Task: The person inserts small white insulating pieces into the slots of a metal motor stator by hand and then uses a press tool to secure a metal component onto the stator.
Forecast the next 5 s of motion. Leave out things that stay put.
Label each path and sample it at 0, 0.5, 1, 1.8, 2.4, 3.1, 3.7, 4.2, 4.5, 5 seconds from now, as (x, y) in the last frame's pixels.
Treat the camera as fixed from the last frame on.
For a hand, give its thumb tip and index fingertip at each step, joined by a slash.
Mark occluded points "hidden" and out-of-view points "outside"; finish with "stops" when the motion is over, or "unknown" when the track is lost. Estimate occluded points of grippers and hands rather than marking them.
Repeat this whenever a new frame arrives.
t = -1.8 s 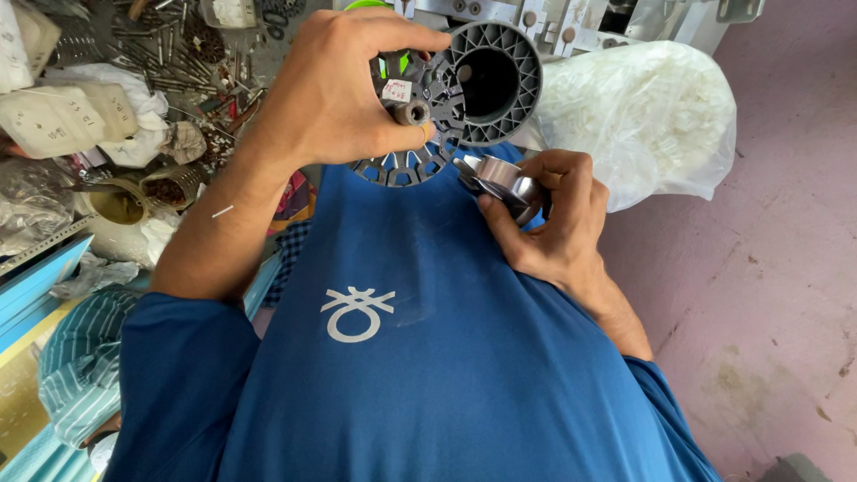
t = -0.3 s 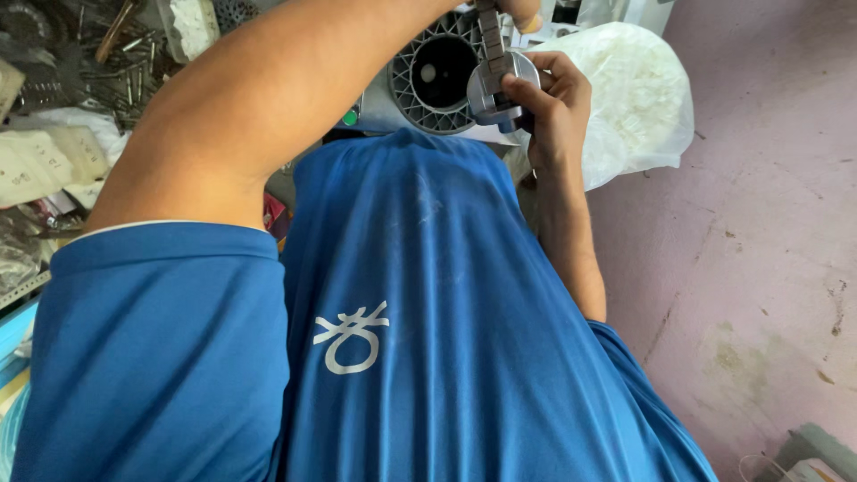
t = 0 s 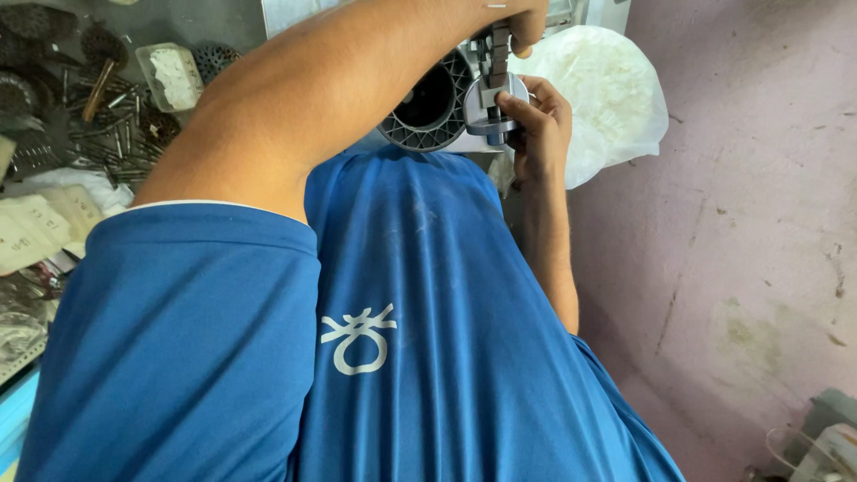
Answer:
slotted metal stator with shaft: (498, 43) (494, 56) (484, 61) (483, 69) (483, 73) (476, 74) (473, 76) (475, 77) (471, 75) (474, 85)
round steel press tool: (495, 107) (489, 117) (478, 117) (471, 116) (468, 120) (466, 115) (468, 119) stops
left hand: (503, 65)/(481, 38) (502, 77)/(486, 48) (499, 78)/(489, 48) (499, 83)/(495, 54) (503, 83)/(505, 54) (499, 72)/(512, 42) (502, 77)/(504, 46) (502, 84)/(512, 40) (499, 82)/(509, 44) (502, 80)/(497, 64)
right hand: (504, 96)/(505, 81) (496, 106)/(507, 94) (480, 110)/(494, 96) (477, 107)/(487, 97) (475, 110)/(484, 102) (472, 109)/(479, 105) (474, 115)/(480, 108) (470, 121)/(478, 118) (471, 118)/(478, 114) (474, 114)/(479, 111)

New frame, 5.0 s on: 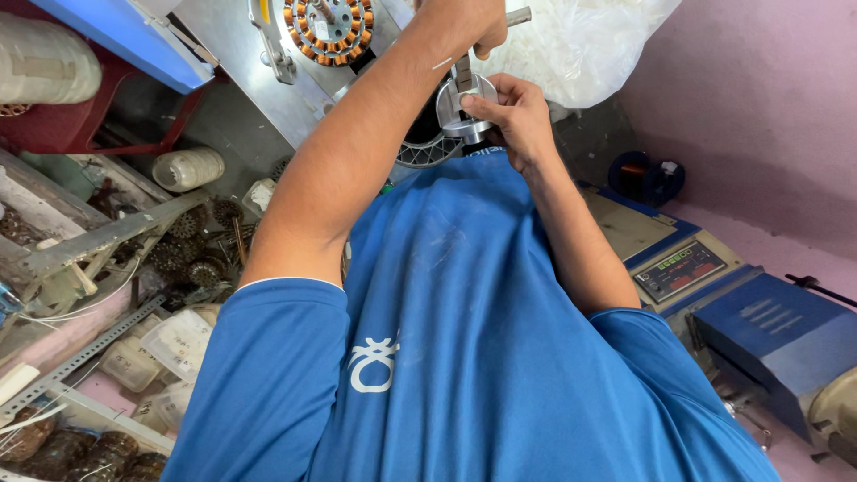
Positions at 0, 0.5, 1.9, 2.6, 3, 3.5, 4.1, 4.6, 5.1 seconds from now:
slotted metal stator with shaft: (462, 67) (460, 73) (368, 90) (316, 92) (359, 75) (403, 67) (356, 55) stops
left hand: (484, 43)/(471, 34) (479, 54)/(472, 29) (404, 85)/(381, 58) (289, 60)/(322, 39) (315, 39)/(370, 20) (365, 69)/(380, 66) (441, 125)/(434, 102) (438, 132)/(431, 107) (426, 107)/(416, 97)

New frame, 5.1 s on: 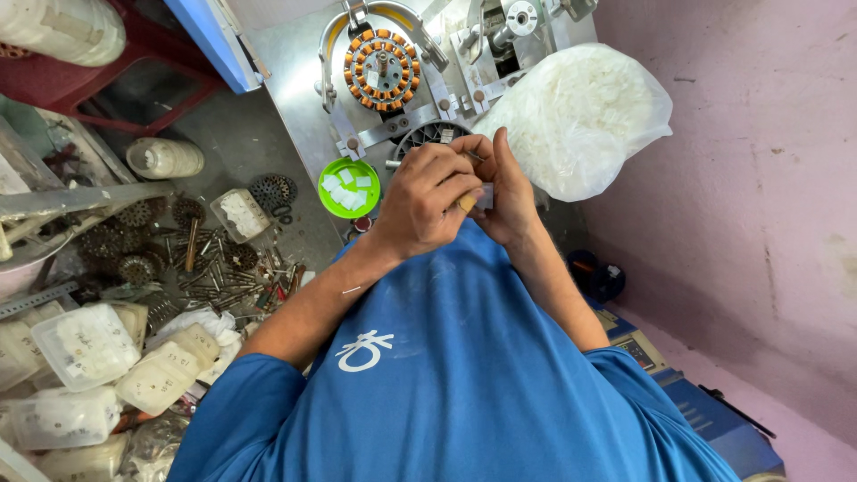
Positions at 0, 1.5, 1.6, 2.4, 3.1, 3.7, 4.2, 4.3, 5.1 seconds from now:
slotted metal stator with shaft: (446, 138) (446, 138) (446, 138) (446, 138) (447, 159) (442, 160) (448, 167) (450, 165) (449, 153)
small white insulating piece: hidden (457, 159) (457, 164) (451, 193) (451, 166) (447, 167) hidden hidden hidden
small white insulating piece: hidden hidden hidden hidden hidden hidden hidden (524, 182) (490, 201)
left hand: (481, 192)/(477, 183) (446, 165)/(446, 157) (450, 169)/(452, 159) (441, 194)/(442, 190) (435, 163)/(435, 153) (429, 164)/(432, 156) (434, 168)/(437, 159) (433, 169)/(437, 152) (479, 200)/(484, 175)
right hand: (509, 128)/(455, 148) (468, 161)/(472, 157) (468, 164)/(472, 159) (453, 199)/(460, 193) (458, 164)/(460, 155) (454, 169)/(457, 160) (498, 164)/(502, 160) (516, 181)/(526, 177) (496, 204)/(499, 206)

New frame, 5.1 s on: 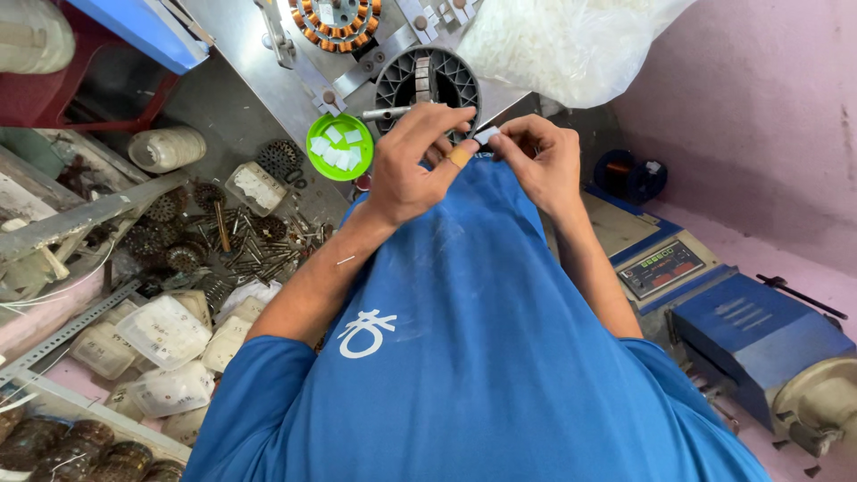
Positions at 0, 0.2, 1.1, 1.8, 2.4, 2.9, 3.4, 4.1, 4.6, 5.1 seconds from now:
slotted metal stator with shaft: (423, 91) (423, 91) (423, 91) (423, 91) (429, 111) (424, 107) (426, 107) (421, 81) stops
small bunch of white insulating pieces: hidden hidden hidden hidden hidden hidden hidden (476, 144) (494, 138) hidden
small white insulating piece: (486, 135) (477, 140) (470, 146) (454, 109) (438, 104) (440, 105) (437, 106) hidden hidden hidden
left hand: (467, 144)/(467, 114) (470, 145)/(468, 136) (463, 154)/(457, 148) (450, 135)/(450, 107) (458, 160)/(427, 72) (422, 129)/(396, 75) (417, 117)/(413, 107) (466, 156)/(469, 137) (465, 122)/(456, 111) (445, 109)/(443, 107)
right hand: (493, 138)/(498, 138) (478, 144)/(486, 141) (477, 148)/(483, 146) (462, 121)/(466, 98) (448, 104)/(447, 95) (455, 113)/(453, 87) (446, 109)/(442, 100) (497, 63)/(431, 79) (503, 77)/(459, 91) (455, 120)/(463, 108)

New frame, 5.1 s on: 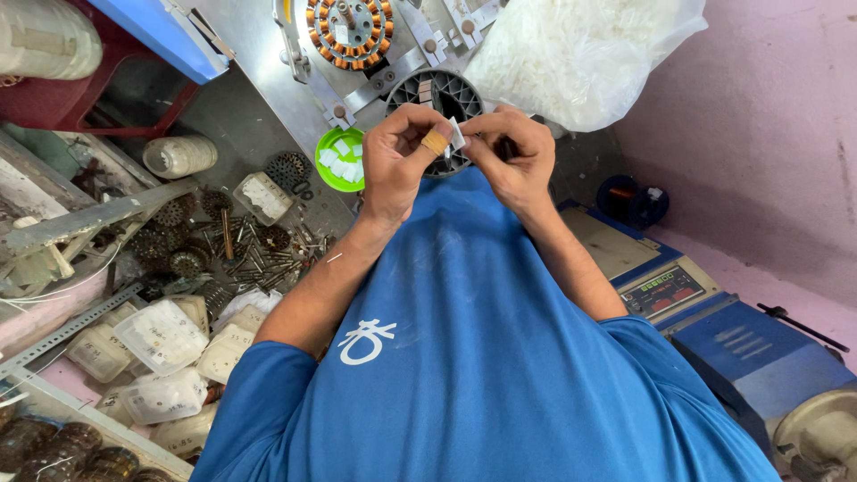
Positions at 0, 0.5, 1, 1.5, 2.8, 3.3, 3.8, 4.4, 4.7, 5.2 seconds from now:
slotted metal stator with shaft: (427, 98) (427, 98) (427, 98) (427, 98) (433, 126) (425, 130) (419, 97) stops
small white insulating piece: (455, 135) (462, 117) (450, 129) (439, 144) (449, 126) (443, 128) hidden hidden hidden hidden
left hand: (447, 129)/(446, 127) (447, 130)/(439, 111) (440, 133)/(438, 123) (428, 145)/(424, 143) (424, 137)/(421, 124) (418, 136)/(413, 122) (477, 155)/(476, 145) (461, 130)/(455, 126) (442, 118)/(438, 113) (444, 124)/(438, 117)
right hand: (457, 140)/(465, 128) (474, 119)/(479, 115) (458, 139)/(466, 129) (444, 148)/(447, 134) (460, 126)/(458, 114) (455, 115)/(445, 110) (514, 80)/(451, 101) (503, 99)/(450, 112) (467, 121)/(465, 117) (462, 127)/(464, 125)

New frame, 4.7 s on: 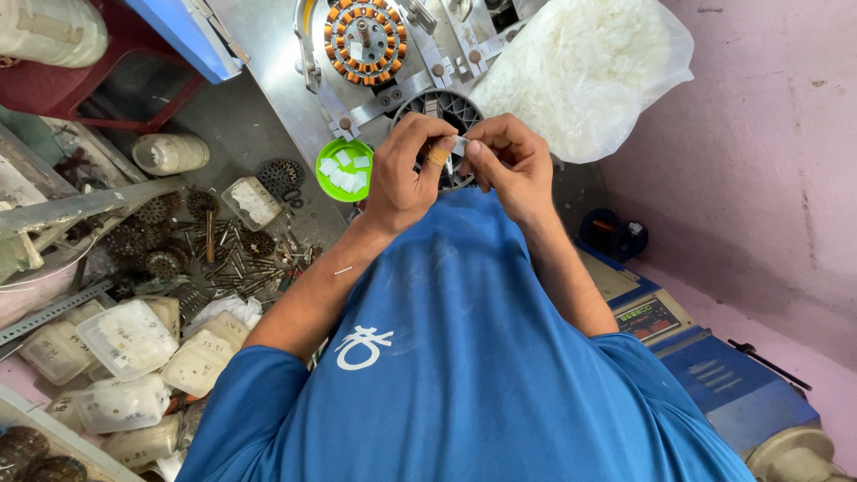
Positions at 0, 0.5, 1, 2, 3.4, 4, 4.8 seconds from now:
slotted metal stator with shaft: (431, 112) (431, 112) (431, 112) (435, 142) (422, 121) stops
left hand: (451, 137)/(447, 132) (451, 142)/(446, 136) (443, 157)/(439, 159) (467, 180)/(439, 112) (474, 171)/(471, 159) (458, 153)/(448, 142) (443, 161)/(440, 153)
right hand: (472, 142)/(470, 138) (468, 147)/(470, 146) (453, 157)/(462, 154) (458, 141)/(453, 135) (505, 92)/(445, 104) (479, 135)/(464, 142) (459, 160)/(466, 155)

